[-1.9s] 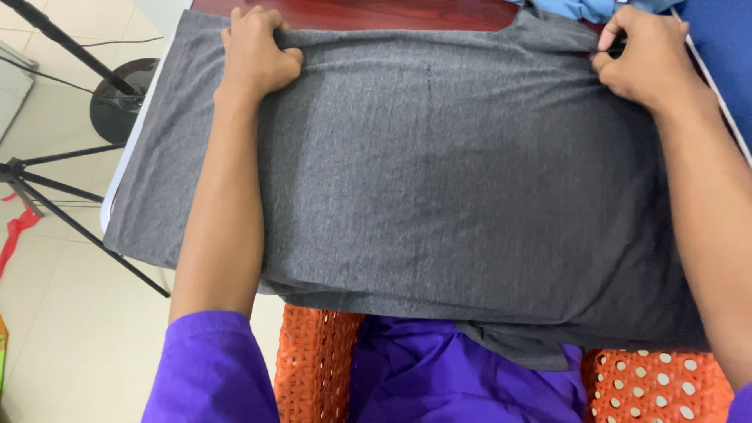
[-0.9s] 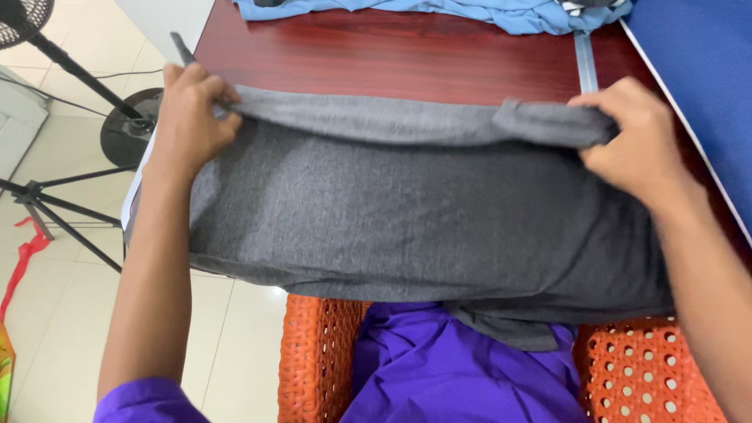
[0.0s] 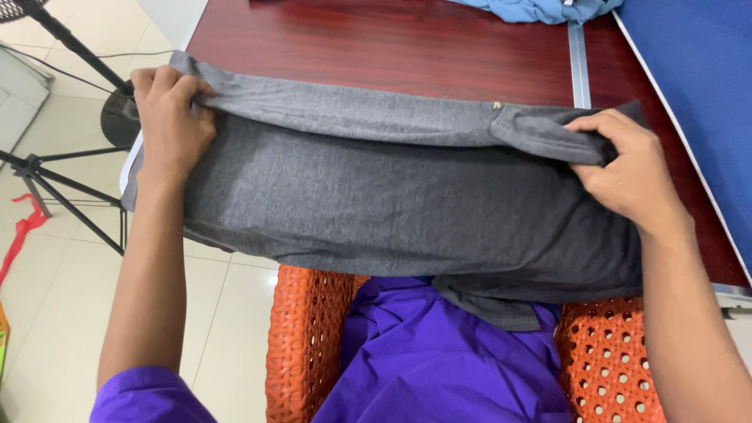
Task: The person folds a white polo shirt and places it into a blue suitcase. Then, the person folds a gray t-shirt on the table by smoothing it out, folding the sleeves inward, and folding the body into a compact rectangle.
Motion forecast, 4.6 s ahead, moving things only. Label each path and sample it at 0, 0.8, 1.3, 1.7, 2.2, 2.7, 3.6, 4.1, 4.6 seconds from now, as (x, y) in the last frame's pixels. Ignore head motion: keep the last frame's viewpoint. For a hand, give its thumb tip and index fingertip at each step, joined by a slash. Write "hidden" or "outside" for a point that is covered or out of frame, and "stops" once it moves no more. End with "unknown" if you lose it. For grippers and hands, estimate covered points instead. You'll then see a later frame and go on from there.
gray t-shirt: (405, 188) (408, 186) (405, 189) (404, 188) (402, 188) (401, 182) (394, 177) (407, 194) (401, 181)
left hand: (195, 114)/(206, 100) (161, 128)/(178, 120) (259, 140)/(263, 121) (275, 151)/(280, 135) (200, 144)/(219, 118) (169, 132)/(184, 112) (152, 126)/(165, 117) (416, 157)/(431, 138) (571, 183)/(587, 161)
right hand: (567, 159)/(566, 129) (577, 182)/(568, 145) (547, 191)/(536, 147) (562, 179)/(551, 149) (524, 200)/(525, 137) (452, 174)/(448, 161) (465, 169)/(462, 163) (559, 150)/(554, 145) (645, 166)/(645, 152)

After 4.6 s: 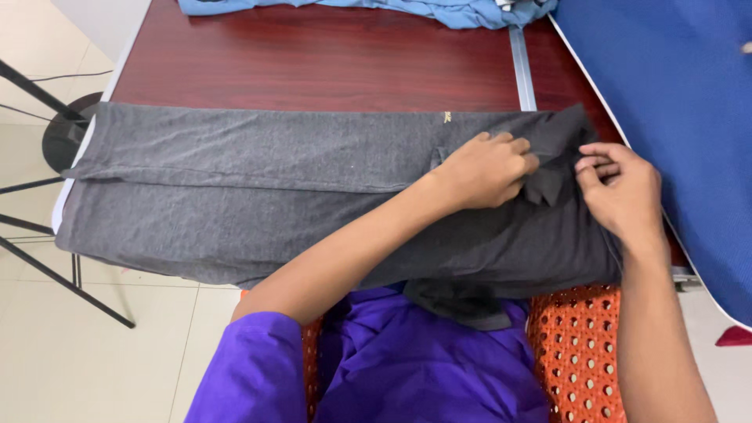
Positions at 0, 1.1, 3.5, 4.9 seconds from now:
gray t-shirt: (358, 197) (348, 195) (371, 170) (376, 172)
left hand: (519, 189)/(531, 166) (506, 144)/(520, 122) unknown
right hand: (587, 165)/(586, 152) (599, 127)/(601, 120) (510, 110)/(522, 81) (455, 94)/(479, 64)

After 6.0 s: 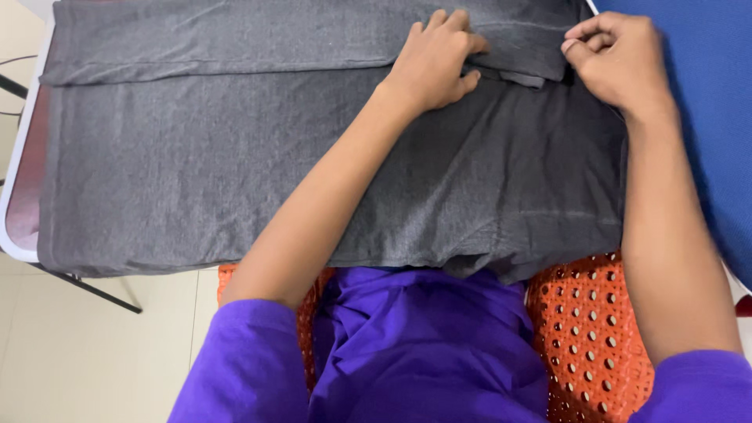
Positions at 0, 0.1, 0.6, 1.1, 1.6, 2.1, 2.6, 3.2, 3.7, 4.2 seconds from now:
gray t-shirt: (347, 129) (350, 129) (360, 130) (349, 132) (350, 134) (347, 136) (347, 139) (346, 145) (345, 142) (347, 150)
left hand: (473, 73)/(486, 39) (475, 71)/(484, 44) (466, 68)/(472, 52) (486, 36)/(480, 30) (488, 105)/(479, 67) (486, 101)/(483, 80) (499, 106)/(484, 89) (479, 124)/(466, 114) (478, 76)/(458, 80) (259, 47)/(227, 19)
right hand: (571, 48)/(573, 42) (561, 58)/(568, 42) (547, 84)/(551, 63) (594, 19)/(590, 40) (543, 98)/(546, 64) (548, 92)/(552, 69) (572, 74)/(554, 65) (569, 88)/(548, 76) (556, 69)/(548, 66) (549, 71)/(553, 37)

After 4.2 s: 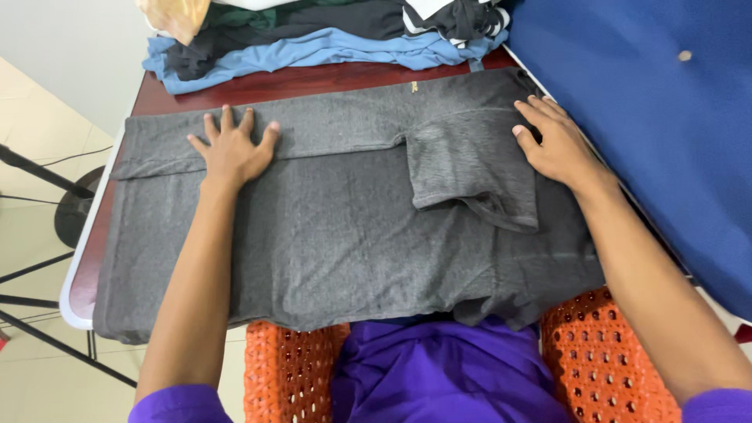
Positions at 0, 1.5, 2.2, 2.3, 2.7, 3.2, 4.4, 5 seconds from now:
gray t-shirt: (353, 206) (334, 199) (339, 199) (339, 198) (339, 201) (348, 193) (345, 197) (345, 201)
left hand: (277, 128)/(252, 108) (502, 96)/(505, 70) (509, 103)/(515, 79) (509, 103)/(516, 77) (505, 102)/(517, 72) (396, 118)/(394, 99) (294, 156)/(296, 149) (290, 158)/(290, 150)
right hand: (519, 131)/(519, 104) (530, 79)/(520, 64) (522, 98)/(510, 69) (523, 100)/(517, 68) (520, 110)/(530, 72) (471, 119)/(492, 88) (375, 155)/(374, 129) (372, 148)/(372, 147)

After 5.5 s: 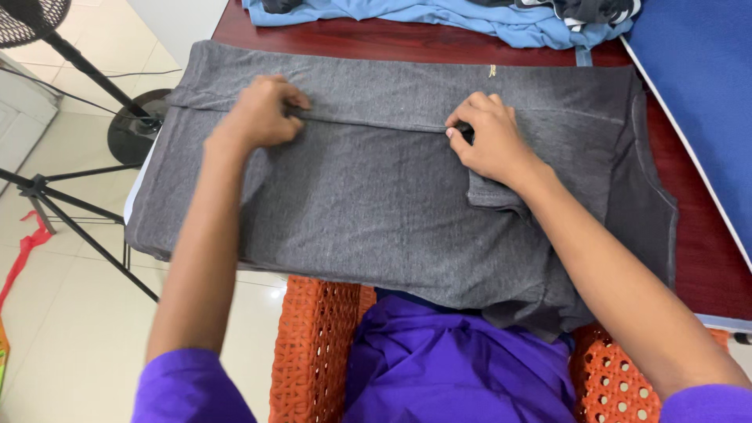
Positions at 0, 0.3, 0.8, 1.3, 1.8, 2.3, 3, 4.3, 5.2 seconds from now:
left hand: (291, 120)/(304, 105) (210, 113)/(224, 92) (207, 101)/(216, 95) (200, 96)/(207, 88) (193, 98)/(199, 94) (230, 99)/(223, 81) (287, 71)/(247, 41) (437, 99)/(440, 75) (527, 212)/(519, 183)
right hand: (451, 137)/(452, 130) (417, 137)/(426, 128) (339, 120)/(339, 116) (339, 117)/(340, 117) (341, 111)/(343, 114) (348, 110)/(354, 112) (347, 115)/(365, 79) (543, 111)/(558, 82) (579, 120)/(598, 91)

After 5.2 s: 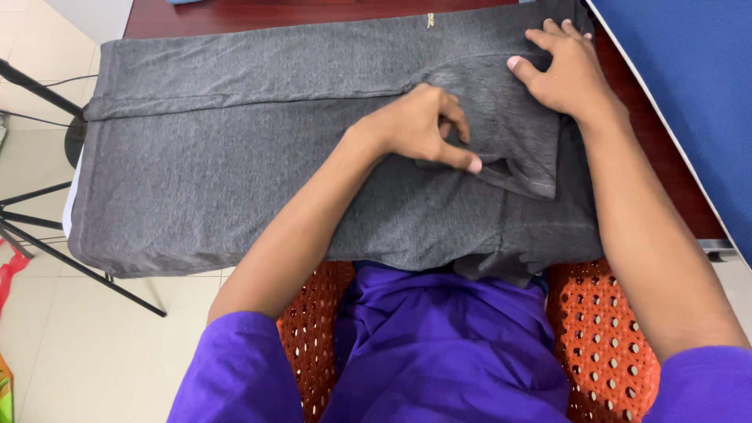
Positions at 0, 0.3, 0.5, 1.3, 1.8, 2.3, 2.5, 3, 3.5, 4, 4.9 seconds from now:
left hand: (469, 169)/(460, 140) (473, 182)/(478, 151) (483, 142)/(466, 139) (454, 119)/(453, 63) (444, 55)/(429, 33) (442, 49)/(429, 27) (441, 42)/(421, 41) (438, 16)/outside (432, 21)/(428, 0) (475, 56)/(468, 35) (437, 22)/(435, 17)
right hand: (515, 64)/(531, 31) (519, 81)/(517, 77) (515, 101)/(514, 101) (535, 72)/(529, 53) (536, 54)/(558, 26) (547, 40)/(566, 10) (539, 40)/(556, 34) (561, 8)/outside (550, 22)/(549, 10) (535, 32)/(542, 12) (538, 28)/(556, 10)

